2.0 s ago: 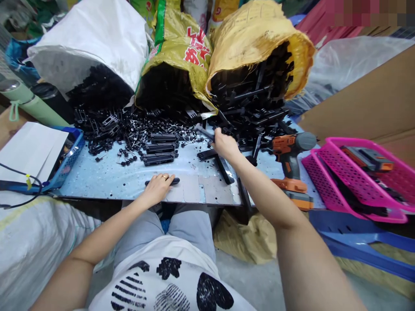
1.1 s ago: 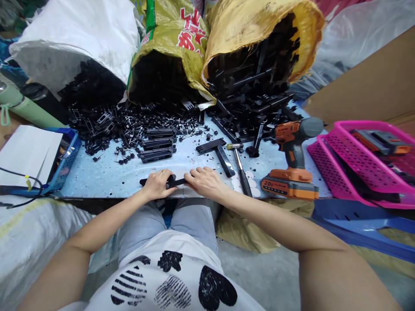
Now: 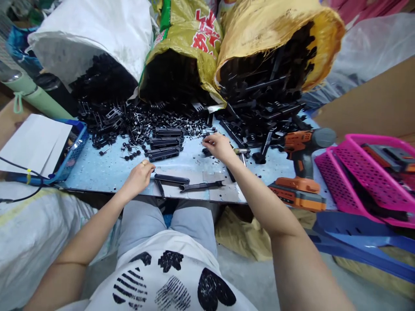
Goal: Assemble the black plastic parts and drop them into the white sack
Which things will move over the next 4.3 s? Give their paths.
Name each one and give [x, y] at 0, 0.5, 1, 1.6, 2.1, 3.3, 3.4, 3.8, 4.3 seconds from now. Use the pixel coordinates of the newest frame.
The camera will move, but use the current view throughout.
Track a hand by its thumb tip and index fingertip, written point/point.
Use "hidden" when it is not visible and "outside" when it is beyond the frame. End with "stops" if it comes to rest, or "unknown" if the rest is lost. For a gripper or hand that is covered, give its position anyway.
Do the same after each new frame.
black plastic housing: [172, 180] [172, 182] [176, 184] [174, 182] [174, 181] [161, 167] stops
long black plastic strip: [202, 186] [202, 186] [200, 186] [201, 184] [193, 185] hidden hidden hidden hidden
left hand: [150, 169]/[155, 168] [157, 178]/[160, 173] [174, 192]/[181, 182] [185, 190]/[183, 177] [178, 187]/[175, 178] [150, 142]/[146, 137] [138, 132]/[132, 133] [131, 134]/[124, 130] [146, 162]/[149, 153]
right hand: [204, 143]/[205, 142] [190, 180]/[190, 182] [191, 191]/[187, 182] [191, 190]/[186, 178] [193, 189]/[204, 182] [200, 111]/[203, 108] [198, 114]/[204, 108] [195, 109]/[201, 103] [208, 134]/[211, 132]

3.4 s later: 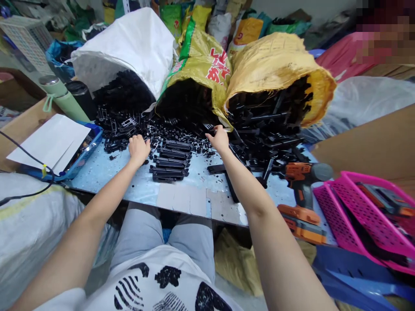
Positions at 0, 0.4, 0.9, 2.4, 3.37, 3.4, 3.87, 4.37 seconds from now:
black plastic housing: hidden hidden [212, 141] [187, 187] [181, 198] [181, 198] [174, 194] [170, 197]
left hand: [151, 143]/[144, 142] [143, 143]/[137, 139] [156, 172]/[160, 164] [184, 195]/[188, 181] [175, 197]/[185, 193] [174, 197]/[184, 192] [184, 201]/[188, 196] [192, 214]/[187, 199]
right hand: [208, 134]/[214, 130] [205, 129]/[210, 124] [216, 154]/[218, 152] [188, 198]/[190, 178] [265, 173]/[260, 174] [265, 173]/[261, 174] [198, 218]/[200, 211] [197, 213]/[200, 209]

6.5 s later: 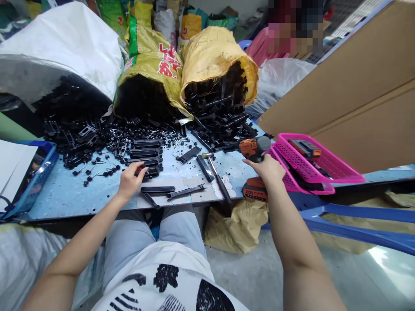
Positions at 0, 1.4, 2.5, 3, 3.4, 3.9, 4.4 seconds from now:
small hammer with black handle: [218, 179] [218, 179] [218, 179] [218, 179] [218, 179] [216, 174] [191, 192]
black plastic housing: [158, 190] [161, 191] [161, 193] [169, 247] [156, 197] [148, 191] [148, 191]
long black plastic strip: [186, 192] [186, 192] [180, 195] [186, 246] [170, 199] [172, 191] [172, 191]
left hand: [146, 169]/[145, 164] [148, 194]/[151, 188] [166, 199]/[166, 186] [155, 233]/[162, 238] [154, 190]/[146, 194] [148, 195]/[154, 187] [148, 195]/[154, 187]
right hand: [243, 160]/[261, 161] [173, 189]/[172, 188] [179, 198]/[185, 188] [185, 230]/[185, 232] [169, 192]/[178, 193] [210, 176]/[218, 174] [190, 194]/[195, 204]

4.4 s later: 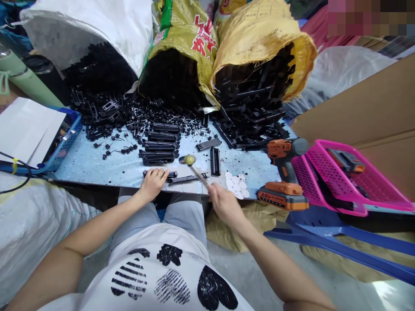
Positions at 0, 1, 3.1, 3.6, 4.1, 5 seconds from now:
small hammer with black handle: [206, 183] [236, 177] stops
black plastic housing: [161, 175] [170, 205] [167, 173] [167, 172] [161, 169] [160, 174]
long black plastic strip: [187, 179] [189, 213] hidden hidden hidden hidden
left hand: [162, 178]/[169, 171] [163, 202]/[161, 198] [161, 177]/[160, 168] [162, 176]/[161, 168] [159, 174]/[159, 168] [183, 139]/[173, 130]
right hand: [208, 184]/[210, 195] [195, 212]/[197, 201] unknown

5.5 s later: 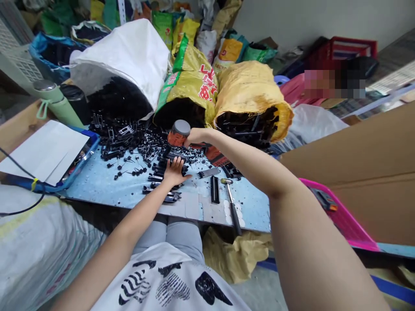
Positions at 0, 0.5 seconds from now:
right hand: [187, 148]/[188, 146] [177, 151]/[180, 149]

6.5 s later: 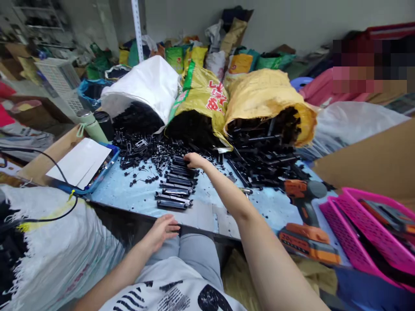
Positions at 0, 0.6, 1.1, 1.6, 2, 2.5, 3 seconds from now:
bunch of assembled black plastic parts: [178, 183] [175, 204] [6, 219] outside outside hidden hidden
left hand: [174, 214]/[173, 217] [173, 204]/[173, 201] outside/[9, 197] outside outside [143, 146]/[135, 140] [154, 164]/[151, 161]
right hand: [187, 167]/[183, 162] [181, 197]/[177, 188] [20, 192]/[29, 191] [0, 271]/[34, 241] [90, 244]/[85, 226] [163, 213]/[161, 209] [219, 162]/[222, 159]

